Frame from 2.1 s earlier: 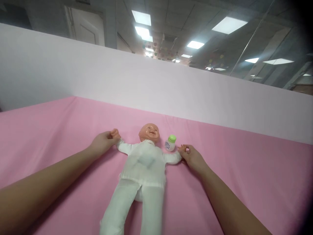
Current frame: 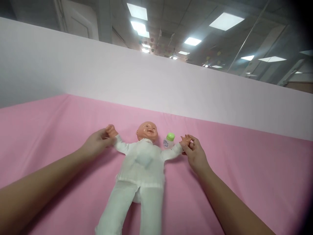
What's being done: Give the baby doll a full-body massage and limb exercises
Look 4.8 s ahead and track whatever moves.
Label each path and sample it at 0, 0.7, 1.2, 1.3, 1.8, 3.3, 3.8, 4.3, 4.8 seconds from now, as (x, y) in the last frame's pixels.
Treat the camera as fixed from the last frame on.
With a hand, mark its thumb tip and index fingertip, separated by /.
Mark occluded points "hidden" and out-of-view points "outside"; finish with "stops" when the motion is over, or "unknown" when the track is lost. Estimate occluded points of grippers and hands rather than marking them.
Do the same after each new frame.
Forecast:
left hand: (117, 139)/(116, 137) (129, 163)/(137, 157) unknown
right hand: (181, 143)/(185, 135) (160, 173)/(148, 168) (180, 144)/(188, 136) (179, 147)/(185, 139) (179, 145)/(185, 139) unknown

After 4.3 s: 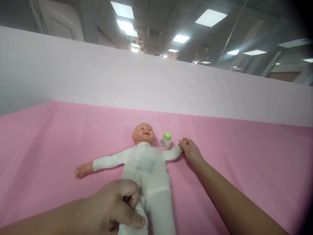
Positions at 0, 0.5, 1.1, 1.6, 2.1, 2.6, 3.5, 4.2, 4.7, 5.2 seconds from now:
left hand: outside/(139, 234) (130, 173)/(138, 169) (140, 230)/(140, 232) (132, 181)/(144, 178) (136, 192)/(140, 195) (130, 181)/(142, 174) outside (130, 182)/(131, 185) (132, 231)/(145, 221) (129, 176)/(132, 178)
right hand: (180, 141)/(180, 141) (165, 154)/(161, 149) (179, 143)/(177, 141) (169, 147)/(171, 144) (173, 144)/(174, 139) (175, 145)/(177, 137) (177, 145)/(180, 143) (164, 156)/(163, 148) (177, 147)/(179, 142) (160, 163)/(156, 155)

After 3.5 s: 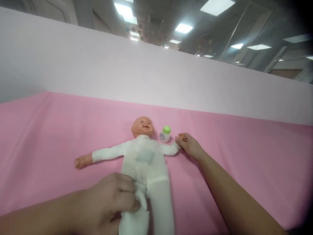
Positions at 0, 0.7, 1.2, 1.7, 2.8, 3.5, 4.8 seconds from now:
baby doll in white outfit: (145, 162) (146, 162) (145, 161) (145, 162) (144, 161) (144, 160) (138, 159)
left hand: (135, 222)/(139, 225) (129, 172)/(130, 175) (132, 216)/(144, 207) (128, 167)/(131, 169) (134, 191)/(138, 184) (130, 156)/(122, 139) (111, 141)/(105, 130)
right hand: (176, 138)/(178, 137) (163, 149)/(162, 141) (175, 141)/(177, 135) (158, 155)/(154, 147) (160, 157)/(152, 154) (154, 224)/(136, 225) outside

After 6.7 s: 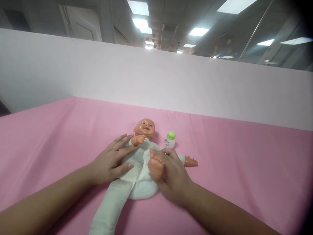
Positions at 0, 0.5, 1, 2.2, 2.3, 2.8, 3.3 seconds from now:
left hand: (130, 165)/(139, 146) (117, 141)/(112, 131) (122, 149)/(122, 133) (122, 148)/(128, 140) (127, 154)/(133, 146) (120, 141)/(120, 133) (118, 140)/(117, 129)
right hand: (156, 170)/(151, 155) outside (150, 217)/(147, 204) (145, 226)/(138, 223) (148, 209)/(144, 197) (142, 217)/(143, 214) outside/(133, 233)

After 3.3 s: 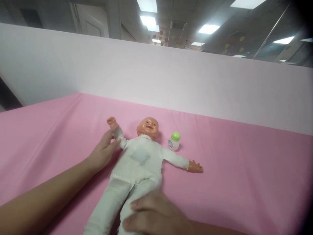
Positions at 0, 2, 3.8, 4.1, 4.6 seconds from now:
baby doll in white outfit: (140, 161) (139, 162) (119, 168) (125, 173) (136, 165)
left hand: (119, 138)/(119, 127) (114, 134)/(112, 127) unknown
right hand: outside outside (159, 171)/(160, 147) (160, 177)/(160, 157) (168, 167)/(164, 159)

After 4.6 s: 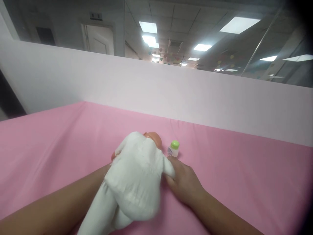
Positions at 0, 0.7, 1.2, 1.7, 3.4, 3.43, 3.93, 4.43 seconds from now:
baby doll in white outfit: (138, 172) (145, 168) (145, 169) (146, 170) (150, 154) (150, 154) (149, 155) (147, 155)
right hand: (170, 174)/(166, 166) (173, 169)/(167, 155) (173, 169)/(165, 158) (173, 168)/(165, 160) (153, 200)/(146, 192) (153, 201)/(145, 192) (158, 203)/(151, 182) (154, 189)/(151, 172)

